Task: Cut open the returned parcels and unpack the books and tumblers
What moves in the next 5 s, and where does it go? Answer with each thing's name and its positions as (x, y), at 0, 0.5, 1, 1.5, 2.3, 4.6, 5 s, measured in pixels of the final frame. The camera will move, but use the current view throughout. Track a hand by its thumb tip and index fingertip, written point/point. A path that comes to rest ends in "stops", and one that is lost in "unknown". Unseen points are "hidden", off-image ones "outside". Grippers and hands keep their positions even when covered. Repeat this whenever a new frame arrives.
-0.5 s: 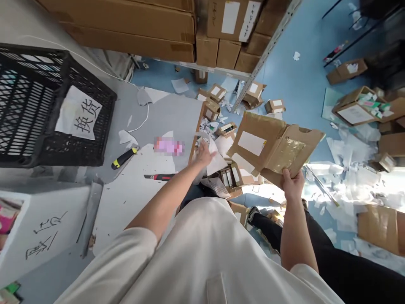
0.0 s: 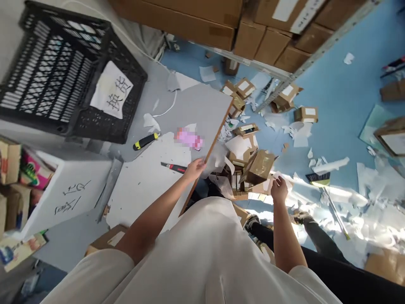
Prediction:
red and black utility knife: (175, 168) (175, 168) (175, 168) (170, 173) (157, 181) stops
small narrow taped cardboard parcel: (109, 241) (109, 241) (109, 241) (109, 241) (114, 240) (150, 209) (153, 205)
left hand: (207, 166)/(205, 159) (156, 214)/(155, 210) (128, 244)/(124, 239) (123, 231)/(105, 231) (97, 289)/(91, 280) (133, 243)/(142, 237) (131, 243)/(140, 233)

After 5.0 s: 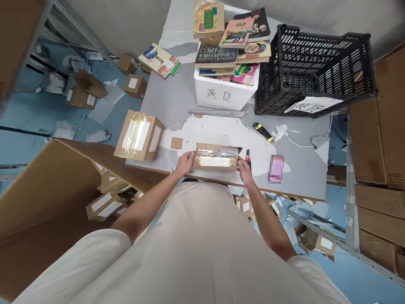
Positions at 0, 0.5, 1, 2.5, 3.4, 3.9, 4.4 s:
red and black utility knife: (248, 160) (248, 160) (248, 160) (248, 160) (215, 151) stops
small narrow taped cardboard parcel: (217, 157) (216, 158) (215, 155) (215, 151) (215, 148) stops
left hand: (193, 153)/(196, 155) (198, 168)/(198, 157) (200, 158)/(199, 154) (201, 157)/(197, 150) (208, 165)/(211, 159) stops
right hand: (238, 161)/(236, 156) (231, 170)/(233, 159) (230, 160)/(230, 158) (233, 163)/(237, 153) (226, 158)/(214, 149) (220, 156)/(207, 150) (221, 157)/(208, 151)

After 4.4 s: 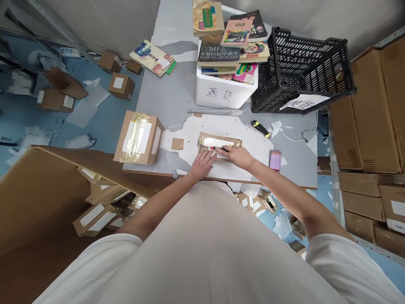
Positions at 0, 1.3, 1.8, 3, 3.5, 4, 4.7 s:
red and black utility knife: (220, 149) (261, 162) (249, 160) (249, 171) (233, 158) (237, 158) (239, 163)
left hand: (211, 166)/(215, 155) (219, 166)/(221, 151) (225, 164)/(222, 136) (226, 163)/(220, 135) (221, 153)/(208, 135) (209, 154)/(202, 138) (202, 141)/(196, 134)
right hand: (228, 154)/(214, 149) (267, 171)/(265, 160) (254, 170)/(252, 157) (256, 183)/(255, 170) (229, 161)/(231, 159) (232, 162)/(233, 160) (236, 162)/(235, 161)

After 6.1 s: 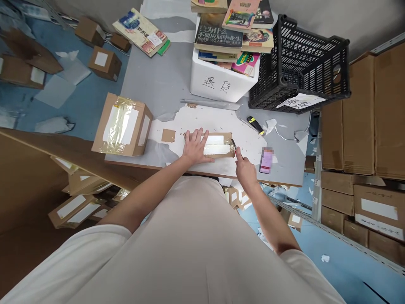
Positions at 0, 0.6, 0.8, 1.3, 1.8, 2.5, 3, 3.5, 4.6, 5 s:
red and black utility knife: (235, 149) (238, 155) (240, 162) (251, 170) (246, 161) (243, 148) (235, 157) hidden (209, 137) (211, 136)
small narrow taped cardboard parcel: (210, 144) (210, 145) (211, 145) (212, 143) (213, 144) (213, 148) (212, 145) (214, 144) (214, 136) (216, 137)
right hand: (238, 162)/(238, 147) (241, 165)/(237, 151) (242, 171)/(240, 156) (248, 181)/(252, 168) (244, 168)/(245, 160) (236, 150)/(239, 150) (227, 164)/(232, 159) unknown

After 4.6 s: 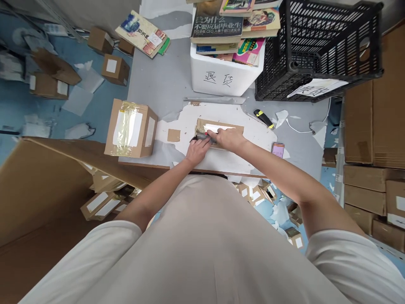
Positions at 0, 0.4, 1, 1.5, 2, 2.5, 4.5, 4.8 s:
red and black utility knife: (212, 135) (214, 135) (254, 145) (267, 150) (258, 154) (254, 158) hidden (242, 155)
small narrow taped cardboard parcel: (218, 133) (220, 135) (226, 137) (228, 139) (226, 136) (225, 138) (219, 138) (219, 138)
left hand: (205, 147)/(212, 144) (206, 147)/(211, 147) (206, 147)/(210, 147) (225, 158)/(234, 126) (223, 154)/(228, 124) (224, 154)/(229, 123) (209, 141)/(206, 131) (212, 134)/(207, 114)
right hand: (221, 137)/(210, 132) (225, 138)/(213, 131) (270, 152)/(252, 144) (272, 160)/(263, 147) (253, 156)/(254, 145) (252, 164)/(251, 150) unknown

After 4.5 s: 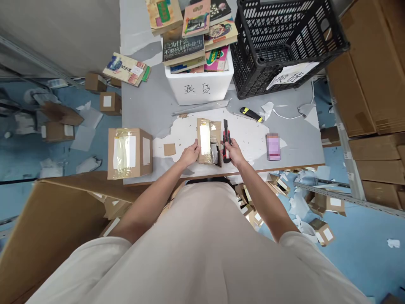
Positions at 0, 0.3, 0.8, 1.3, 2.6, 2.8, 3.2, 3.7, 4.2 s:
red and black utility knife: hidden (231, 152) (239, 141) (239, 140) (240, 148) (248, 144) (241, 143) (242, 147) (243, 151)
left hand: (201, 146)/(197, 138) (202, 140)/(193, 123) (194, 138)/(187, 135) (209, 155)/(201, 126) (210, 152)/(199, 125) (210, 152)/(199, 124) (203, 154)/(203, 144) (200, 152)/(205, 148) (204, 154)/(200, 140)

